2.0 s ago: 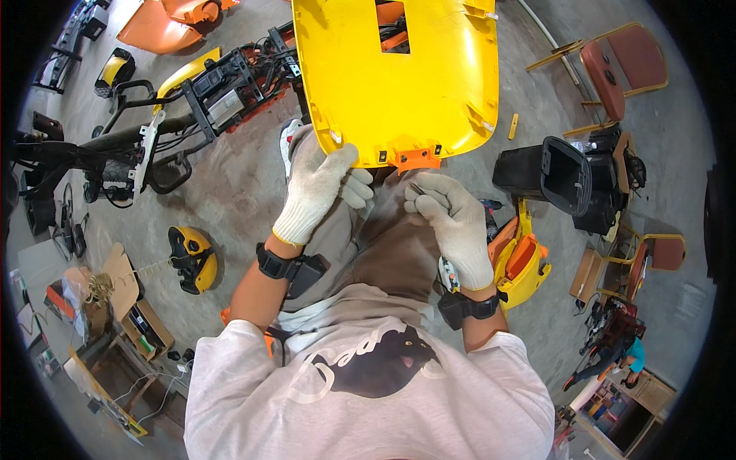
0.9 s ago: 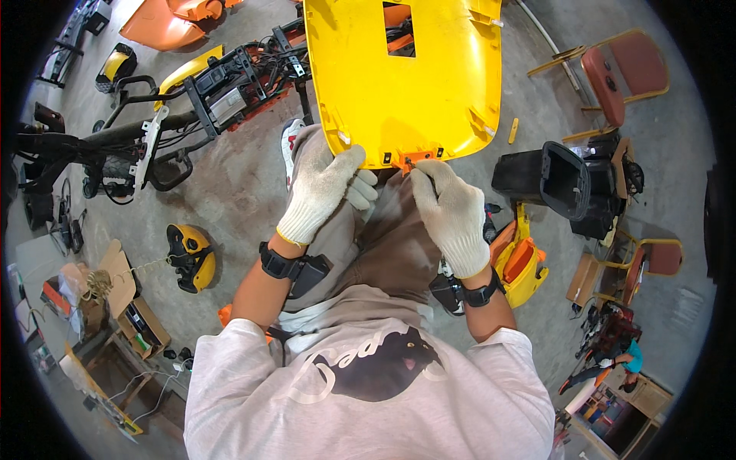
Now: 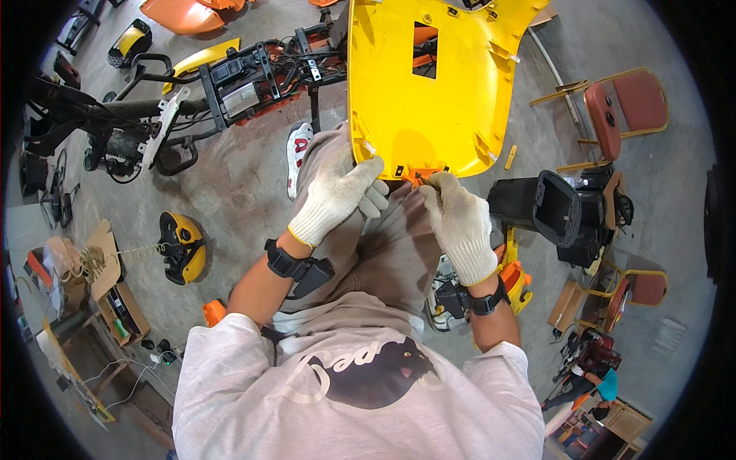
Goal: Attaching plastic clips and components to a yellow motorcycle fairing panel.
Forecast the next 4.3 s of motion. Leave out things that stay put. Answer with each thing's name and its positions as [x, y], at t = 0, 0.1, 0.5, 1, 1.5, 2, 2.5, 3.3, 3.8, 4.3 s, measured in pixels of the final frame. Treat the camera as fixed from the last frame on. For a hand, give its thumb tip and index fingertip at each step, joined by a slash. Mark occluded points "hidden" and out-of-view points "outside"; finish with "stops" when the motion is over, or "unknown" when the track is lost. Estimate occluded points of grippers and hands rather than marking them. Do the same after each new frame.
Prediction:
left hand: [375, 162]/[379, 160] [375, 162]/[378, 160] [376, 160]/[379, 158] [374, 161]/[377, 155] [374, 162]/[377, 158] [373, 162]/[377, 159] [373, 162]/[376, 158] [372, 159]/[375, 160] [373, 157]/[375, 158] [380, 113]/[387, 90]
right hand: [426, 185]/[436, 189] [428, 185]/[438, 191] [421, 187]/[434, 189] [421, 190]/[431, 190] [419, 189]/[429, 185] [424, 185]/[433, 175] [427, 183]/[443, 162] [454, 187]/[456, 180] [458, 184]/[449, 188] [474, 179]/[467, 180]

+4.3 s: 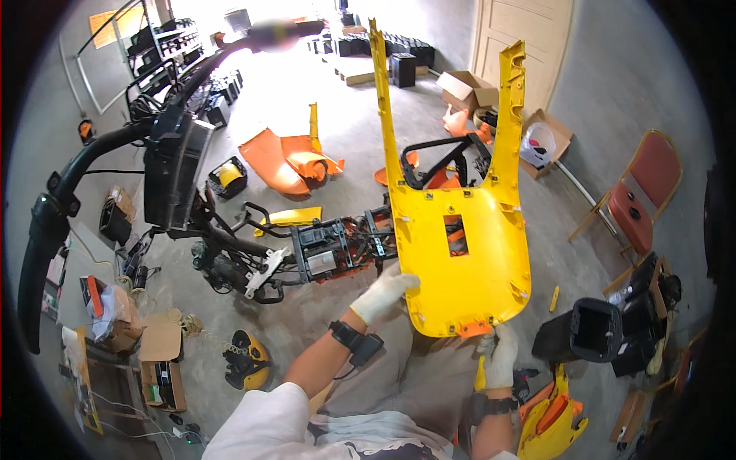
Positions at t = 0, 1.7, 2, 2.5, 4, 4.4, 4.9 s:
yellow fairing panel with orange tab: [460, 263] [447, 259] stops
left hand: [419, 281]/[426, 264] [418, 305]/[419, 285] [420, 306]/[418, 283] [419, 304]/[416, 281] [423, 305]/[425, 287] stops
right hand: [500, 324]/[494, 326] [507, 329]/[511, 321] [505, 327]/[509, 320] [502, 324]/[505, 318] stops

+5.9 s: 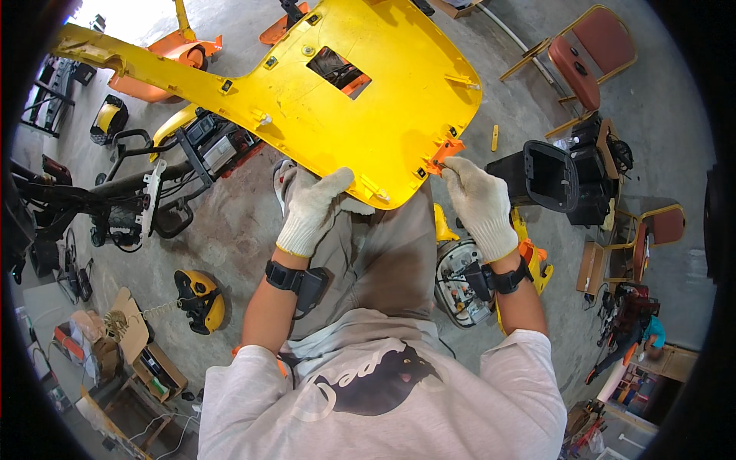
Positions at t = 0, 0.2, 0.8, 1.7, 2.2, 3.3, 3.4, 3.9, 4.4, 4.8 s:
right hand: [448, 171]/[451, 165] [445, 169]/[452, 167] [443, 170]/[448, 168] [445, 164]/[444, 163] [447, 163]/[444, 161] [444, 161]/[444, 150] [443, 161]/[441, 152] [443, 165]/[445, 148] [447, 167]/[446, 149] [448, 182]/[451, 166]

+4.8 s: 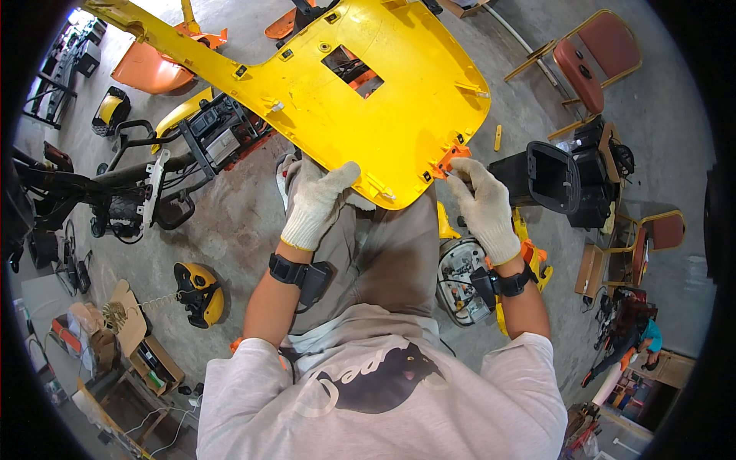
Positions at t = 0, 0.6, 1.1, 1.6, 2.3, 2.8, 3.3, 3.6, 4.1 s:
left hand: [355, 164]/[347, 137] [355, 164]/[344, 136] [355, 165]/[343, 135] [356, 164]/[346, 135] [356, 161]/[342, 132] [355, 163]/[344, 135] [354, 170]/[350, 153] [358, 173]/[342, 139] [353, 169]/[348, 141]
right hand: [453, 179]/[456, 163] [462, 181]/[462, 170] [451, 175]/[457, 172] [451, 171]/[458, 172] [445, 171]/[452, 183] [442, 170]/[453, 185] [442, 166]/[441, 192] [444, 165]/[438, 193] [458, 179]/[443, 193]

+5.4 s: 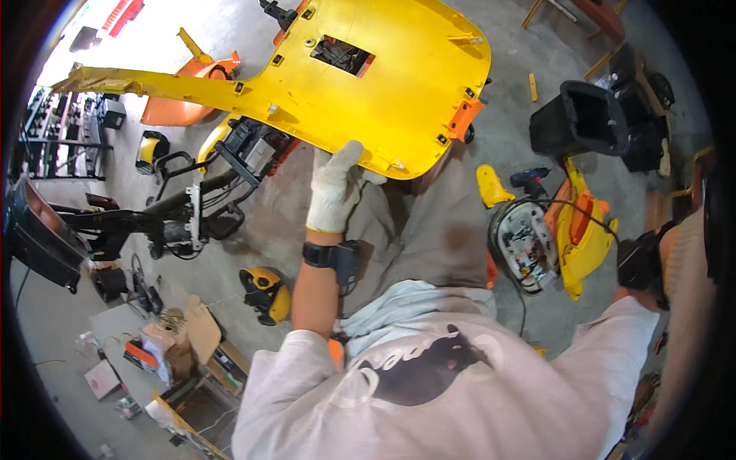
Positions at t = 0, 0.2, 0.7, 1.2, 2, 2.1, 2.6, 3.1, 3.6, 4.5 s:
yellow fairing panel with orange tab: [368, 84] [369, 78] [370, 78] [371, 78] [400, 92] [400, 93] [397, 95] [395, 96] [398, 100] [408, 101]
left hand: [356, 143]/[350, 118] [357, 145]/[353, 122] [363, 146]/[361, 122] [357, 151]/[353, 123] [357, 159]/[358, 123] [354, 159]/[359, 123] [343, 156]/[349, 121] [328, 160]/[344, 129] [338, 156]/[347, 125] [345, 149]/[355, 118]

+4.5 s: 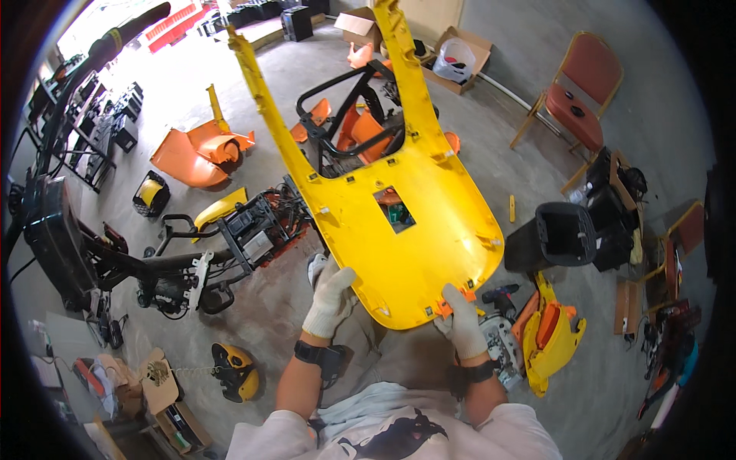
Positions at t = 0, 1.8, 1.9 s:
yellow fairing panel with orange tab: [405, 233] [562, 407] [556, 414]
left hand: [351, 270]/[359, 242] [295, 246]/[305, 230] [294, 246]/[305, 230]
right hand: [445, 287]/[440, 279] [545, 426]/[537, 429] [542, 429]/[533, 431]

